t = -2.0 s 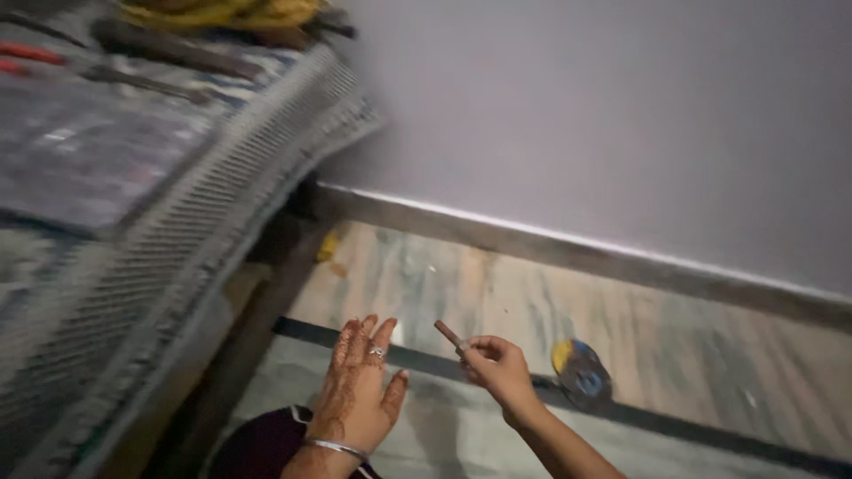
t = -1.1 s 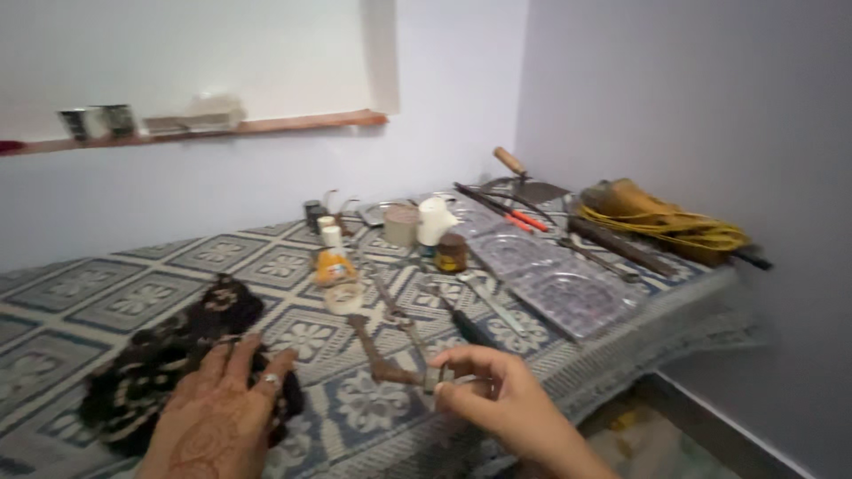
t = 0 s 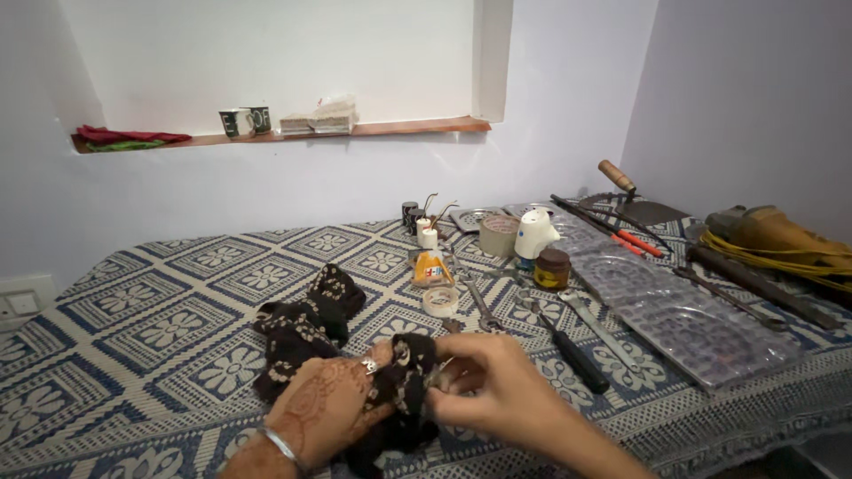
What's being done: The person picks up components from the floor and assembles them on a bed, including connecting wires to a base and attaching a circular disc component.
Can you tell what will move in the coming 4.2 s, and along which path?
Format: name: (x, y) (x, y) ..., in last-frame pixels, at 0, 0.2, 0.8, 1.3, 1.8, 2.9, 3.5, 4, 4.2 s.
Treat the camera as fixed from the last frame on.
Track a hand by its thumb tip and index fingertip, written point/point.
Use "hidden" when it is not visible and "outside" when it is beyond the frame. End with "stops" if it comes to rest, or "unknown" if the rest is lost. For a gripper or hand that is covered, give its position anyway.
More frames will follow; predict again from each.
rusty bolt with nut: (460, 378) (449, 375) (487, 398) (493, 407) (494, 408) hidden hidden hidden hidden
black patterned cloth: (333, 349) (332, 347) (307, 351) stops
left hand: (394, 397)/(386, 361) (401, 396)/(387, 362) (430, 401)/(431, 363) (449, 432)/(455, 404) (452, 425)/(455, 408) outside outside outside outside
right hand: (437, 401)/(423, 374) (453, 398)/(443, 367) (510, 415)/(500, 388) (521, 427)/(505, 389) (520, 428)/(504, 385) outside outside outside outside

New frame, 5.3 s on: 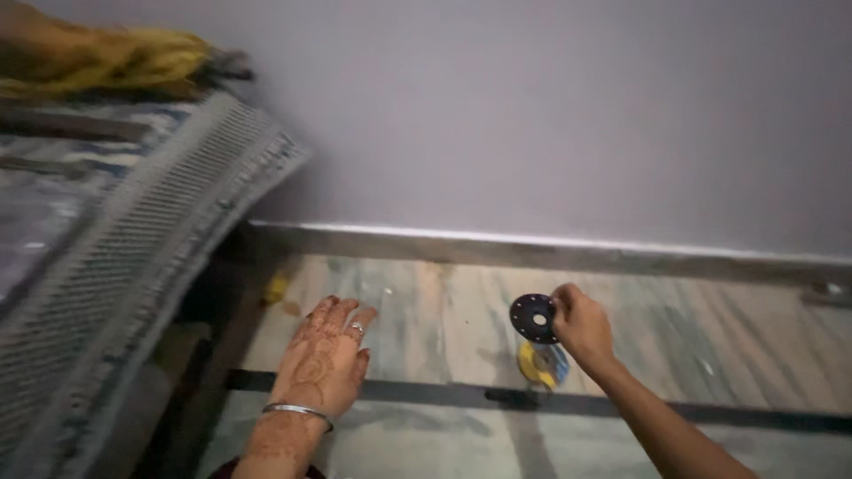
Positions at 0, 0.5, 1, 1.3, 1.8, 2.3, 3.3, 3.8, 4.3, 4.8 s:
dark disc with blue center ring: (538, 319) (293, 232) outside hidden hidden hidden hidden hidden hidden hidden
left hand: (358, 355)/(370, 310) (195, 322)/(166, 251) outside unknown
right hand: (558, 301)/(558, 298) (329, 180)/(326, 181) outside unknown

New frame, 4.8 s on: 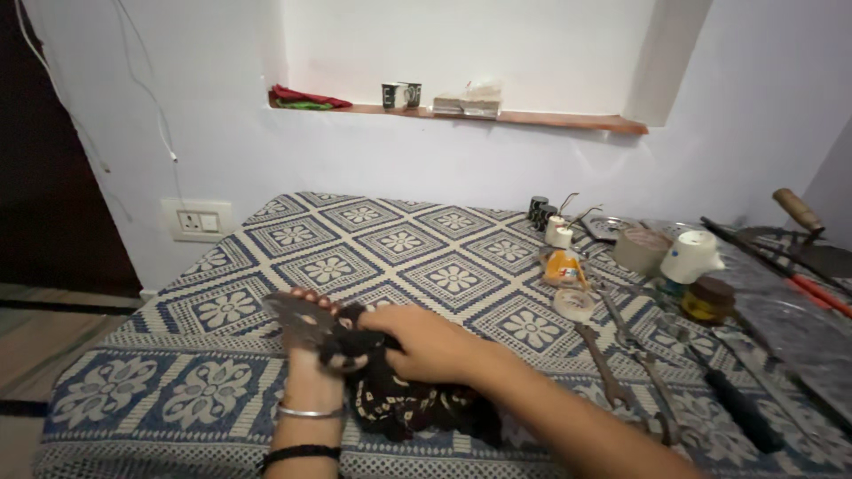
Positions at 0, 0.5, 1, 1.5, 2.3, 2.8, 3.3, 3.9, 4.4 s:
black patterned cloth: (406, 392) (350, 309) stops
dark disc with blue center ring: (304, 319) (379, 222) (476, 226) (494, 224) (497, 221) (490, 212) stops
left hand: (289, 290)/(300, 297) (336, 187)/(364, 203) (432, 222)/(427, 227) (436, 260)/(421, 252) (436, 253)/(424, 247) (439, 254)/(426, 246) (683, 255)/(665, 224) outside outside
right hand: (389, 356)/(366, 338) (418, 245)/(421, 203) (500, 228)/(496, 231) (505, 223)/(505, 226) (511, 221)/(511, 221) (506, 233)/(498, 229) (841, 325)/(776, 285) outside unknown

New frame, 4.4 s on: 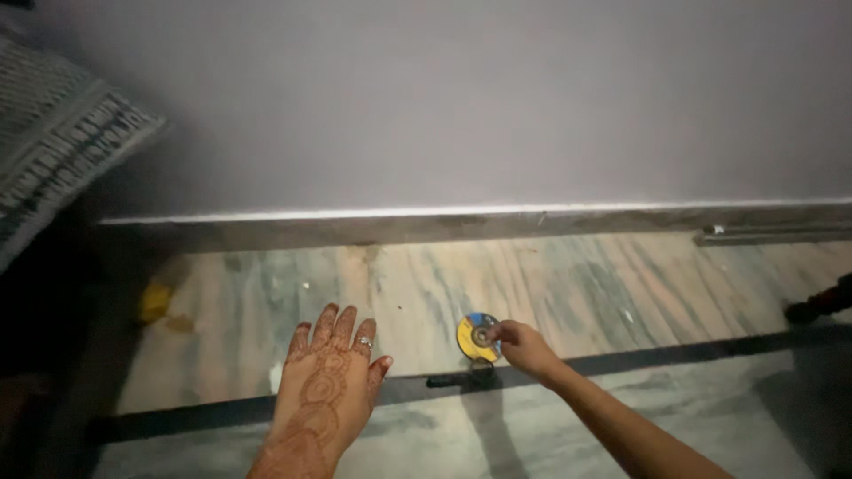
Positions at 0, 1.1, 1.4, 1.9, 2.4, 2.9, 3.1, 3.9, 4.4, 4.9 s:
yellow and blue grinding disc: (479, 337) (477, 330) (464, 318) (297, 309) hidden hidden hidden hidden hidden hidden
left hand: (386, 360)/(369, 322) (361, 354)/(347, 326) (346, 348)/(330, 322) (191, 362)/(166, 301) unknown
right hand: (506, 348)/(488, 339) (474, 339)/(501, 313) (466, 311)/(471, 301) (303, 277)/(295, 268) unknown

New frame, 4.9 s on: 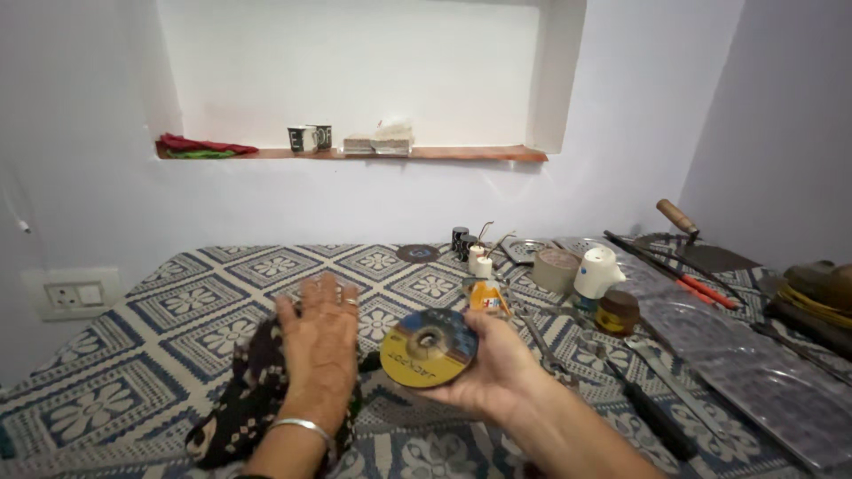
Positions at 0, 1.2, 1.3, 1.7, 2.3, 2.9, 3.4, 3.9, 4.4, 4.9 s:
black patterned cloth: (260, 392) (280, 372) stops
yellow and blue grinding disc: (429, 347) (425, 275) (426, 274) (424, 275) (414, 271) stops
left hand: (338, 318)/(353, 268) (377, 338)/(354, 325) (378, 335)/(356, 319) (378, 337)/(355, 325) (371, 333)/(357, 330) (550, 319)/(531, 283) outside outside outside outside
right hand: (468, 316)/(421, 323) (433, 268)/(432, 273) (434, 267)/(434, 272) (435, 265)/(435, 269) (426, 269)/(437, 259) (654, 354)/(661, 299) outside outside unknown

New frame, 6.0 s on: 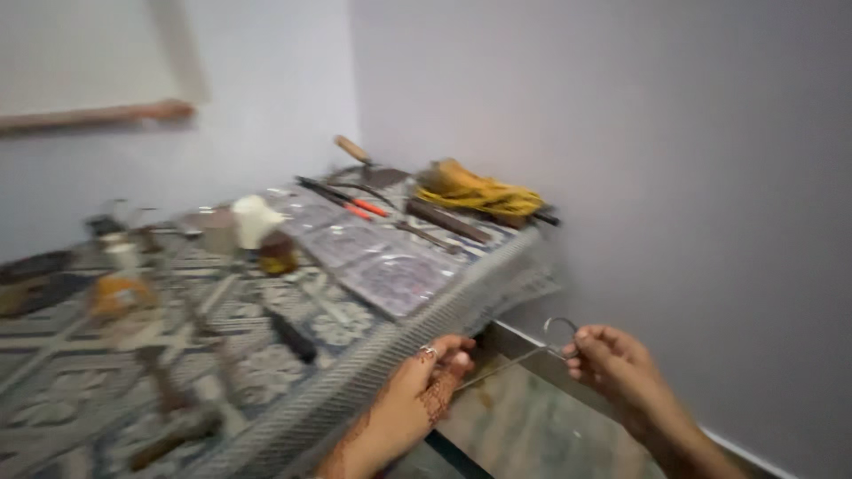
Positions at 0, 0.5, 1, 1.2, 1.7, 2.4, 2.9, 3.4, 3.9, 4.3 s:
thin metal rod with loop: (522, 357) (289, 322) (18, 377) outside outside outside outside outside (24, 316) (66, 367)
left hand: (462, 358)/(465, 347) (176, 402)/(211, 364) outside outside outside outside outside outside outside/(29, 344) (53, 350)/(65, 359)
right hand: (584, 333)/(575, 338) (366, 285)/(355, 296) (78, 296)/(83, 288) (9, 295)/(14, 291) outside outside outside (32, 204)/(32, 206) (39, 230)/(30, 239) (39, 349)/(60, 331)

